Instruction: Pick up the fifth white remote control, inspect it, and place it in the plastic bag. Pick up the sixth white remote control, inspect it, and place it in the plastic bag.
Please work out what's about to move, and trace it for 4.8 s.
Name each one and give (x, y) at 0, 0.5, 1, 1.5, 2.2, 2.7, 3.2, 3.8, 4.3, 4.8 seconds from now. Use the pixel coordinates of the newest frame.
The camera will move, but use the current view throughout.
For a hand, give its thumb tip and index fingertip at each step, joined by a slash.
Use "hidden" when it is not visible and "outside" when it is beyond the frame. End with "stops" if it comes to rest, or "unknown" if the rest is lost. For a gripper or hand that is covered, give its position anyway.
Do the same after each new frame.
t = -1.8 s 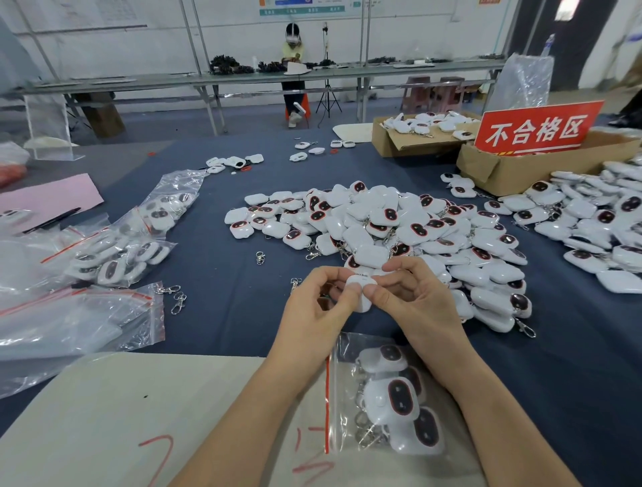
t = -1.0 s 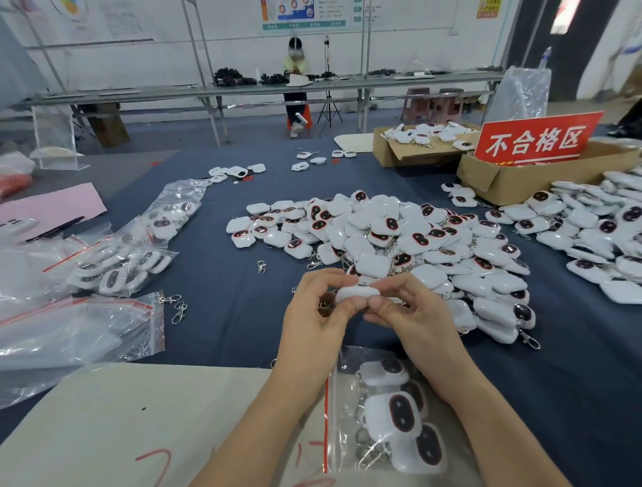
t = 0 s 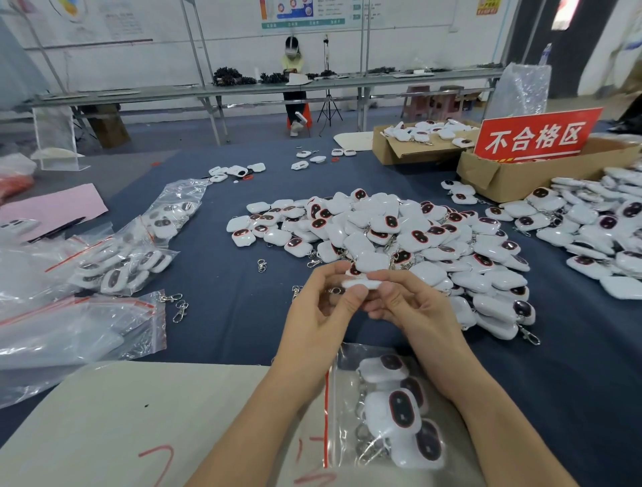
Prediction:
white keychain remote control: (361, 285) (360, 293) (357, 292) (302, 326) (319, 383) (353, 356) (388, 369) (376, 364) stops
left hand: (361, 284)/(358, 268) (345, 277)/(356, 288) (356, 280)/(359, 272) (294, 320)/(301, 312) (312, 364)/(324, 364) (322, 359)/(331, 330) (344, 367)/(349, 305) (284, 324)/(299, 309) (371, 296)/(343, 244) (360, 285)/(359, 279)
right hand: (382, 282)/(368, 274) (375, 281)/(367, 299) (372, 279)/(367, 315) (338, 320)/(334, 326) (343, 327)/(333, 316) (337, 326)/(328, 314) (335, 322)/(331, 311) (392, 273)/(382, 265) (392, 271)/(382, 261) (378, 280)/(367, 270)

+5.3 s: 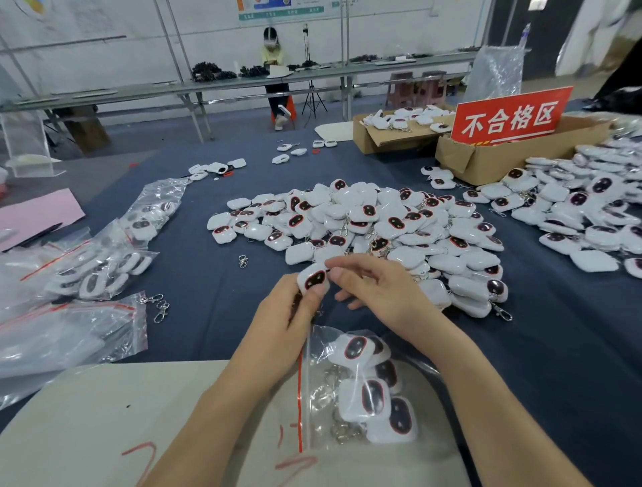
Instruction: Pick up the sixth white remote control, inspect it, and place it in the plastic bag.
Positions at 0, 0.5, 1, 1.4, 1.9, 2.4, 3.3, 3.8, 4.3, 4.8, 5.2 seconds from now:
white keychain remote control: (313, 279) (319, 288) (319, 292) (321, 293) (317, 290) (319, 283) (321, 282) (320, 285) (317, 290) (318, 282) (320, 288)
left hand: (320, 284)/(327, 287) (317, 284)/(331, 281) (317, 286)/(333, 278) (316, 285)/(336, 274) (321, 297)/(330, 275) (319, 289)/(320, 272) (321, 285)/(315, 264) (319, 288)/(319, 278) (310, 282)/(319, 272) (319, 280)/(326, 271) (322, 284)/(328, 278)
right hand: (330, 270)/(325, 262) (324, 282)/(323, 274) (324, 286)/(323, 280) (326, 287)/(328, 284) (325, 285)/(325, 279) (329, 283)/(328, 279) (332, 296)/(333, 286) (333, 292)/(333, 278) (331, 287)/(324, 276) (330, 284)/(326, 274) (330, 293)/(330, 284)

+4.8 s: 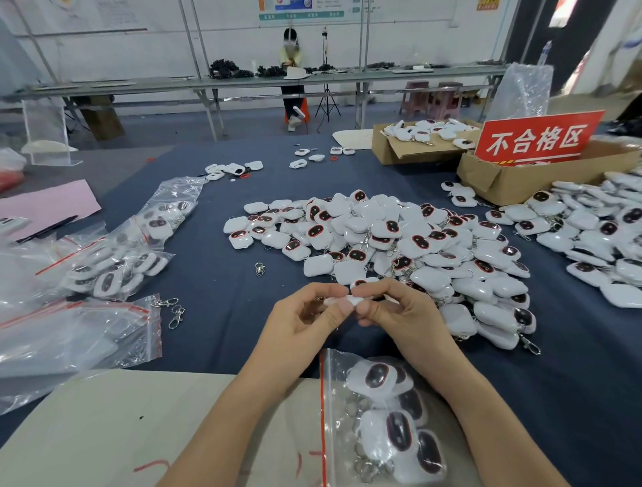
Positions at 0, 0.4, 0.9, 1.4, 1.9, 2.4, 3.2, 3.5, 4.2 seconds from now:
left hand: (346, 301)/(352, 291) (348, 305)/(354, 298) (348, 306)/(347, 285) (346, 299)/(349, 303) (340, 300)/(346, 284) (342, 298)/(347, 281) (334, 301)/(349, 293) (334, 300)/(341, 277) (338, 303)/(353, 295)
right hand: (356, 305)/(353, 294) (355, 314)/(357, 306) (353, 306)/(355, 288) (356, 305)/(354, 296) (360, 299)/(358, 274) (360, 304)/(355, 280) (356, 314)/(358, 297) (356, 310)/(362, 297) (359, 308)/(357, 299)

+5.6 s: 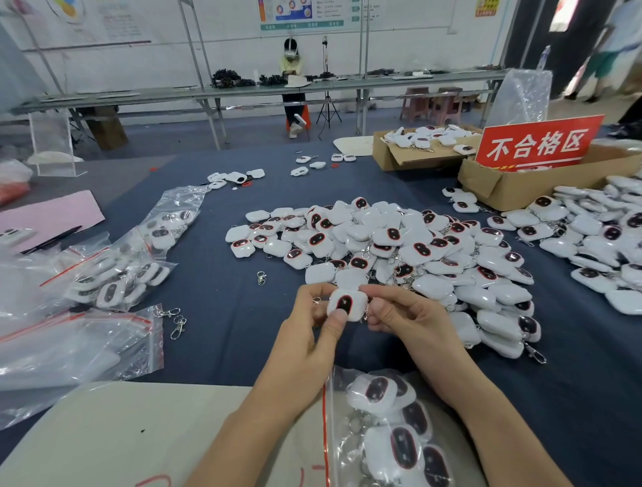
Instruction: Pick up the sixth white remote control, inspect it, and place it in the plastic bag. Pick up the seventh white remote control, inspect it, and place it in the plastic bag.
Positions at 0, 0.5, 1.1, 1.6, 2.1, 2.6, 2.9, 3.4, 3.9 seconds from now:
white keychain remote control: (347, 304) (353, 308) (304, 293) (306, 407) (325, 408) (356, 403) (363, 429) (327, 426) (365, 445)
clear zip bag with red seal holding remotes: (386, 430) (386, 430) (386, 430) (386, 430) (402, 432) (396, 428) (393, 429) (385, 425) (395, 429)
left hand: (344, 308)/(344, 291) (332, 296)/(353, 305) (301, 283)/(306, 262) (296, 401)/(298, 386) (310, 407)/(323, 382) (319, 398)/(324, 363) (300, 403)/(323, 366) (269, 365)/(292, 351) (358, 431)/(360, 386)
right hand: (374, 300)/(361, 285) (368, 302)/(358, 294) (371, 301)/(359, 291) (355, 318)/(335, 317) (329, 362)/(326, 365) (332, 350)/(330, 355) (322, 347)/(323, 361) (375, 295)/(363, 294) (373, 300)/(361, 303)

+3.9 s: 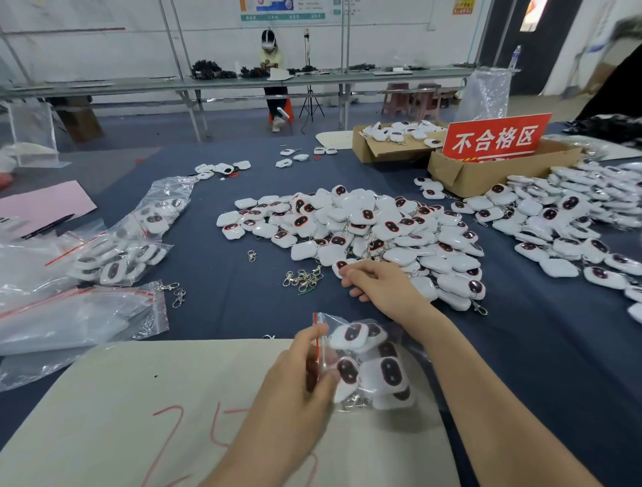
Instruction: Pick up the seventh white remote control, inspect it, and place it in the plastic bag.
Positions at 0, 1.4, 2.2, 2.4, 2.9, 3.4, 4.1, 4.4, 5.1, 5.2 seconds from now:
white keychain remote control: (344, 268) (335, 265) (330, 274) (330, 274) (329, 274) (329, 270) (326, 263) (329, 261) (327, 265) (323, 265)
left hand: (336, 365)/(336, 329) (336, 272)/(335, 254) (323, 265)/(333, 263) (322, 267)/(335, 265) (325, 265)/(337, 262) (333, 276)/(338, 258) (326, 268)/(326, 254) (328, 266)/(328, 253) (325, 269)/(323, 252) (323, 271)/(318, 254)
right hand: (349, 269)/(339, 271) (351, 259)/(344, 253) (333, 268)/(331, 267) (333, 269)/(331, 269) (335, 268)/(332, 270) (336, 267)/(332, 267) (333, 267)/(329, 257) (339, 264)/(334, 254) (334, 278)/(328, 251) (331, 273)/(328, 248)

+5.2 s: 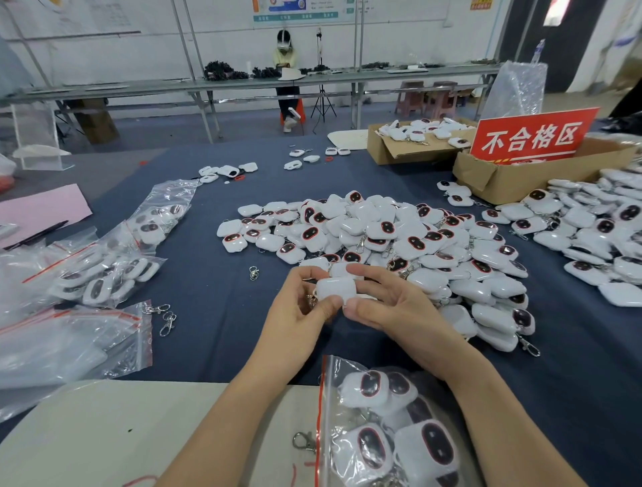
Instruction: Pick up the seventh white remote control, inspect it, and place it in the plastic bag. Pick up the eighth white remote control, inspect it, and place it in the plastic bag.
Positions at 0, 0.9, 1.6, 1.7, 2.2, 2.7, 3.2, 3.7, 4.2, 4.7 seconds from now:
white keychain remote control: (336, 290) (337, 298) (345, 292) (345, 292) (318, 298) (324, 419) (377, 445) stops
white keychain remote control: hidden hidden hidden hidden (357, 309) (357, 309) (357, 309) (359, 304) (346, 301) (343, 290)
left hand: (336, 297)/(330, 277) (331, 280)/(339, 280) (335, 295)/(340, 280) (329, 294)/(338, 282) (298, 293)/(322, 286) (304, 391)/(332, 399) (316, 392)/(339, 396) (313, 311)/(319, 301) (339, 285)/(346, 296) (339, 289)/(349, 269)
right hand: (346, 302)/(342, 270) (347, 295)/(341, 285) (359, 281)/(357, 287) (359, 281)/(356, 286) (349, 280)/(344, 285) (327, 354)/(323, 361) (327, 348)/(321, 357) (372, 294)/(364, 275) (356, 295)/(351, 296) (349, 290)/(346, 284)

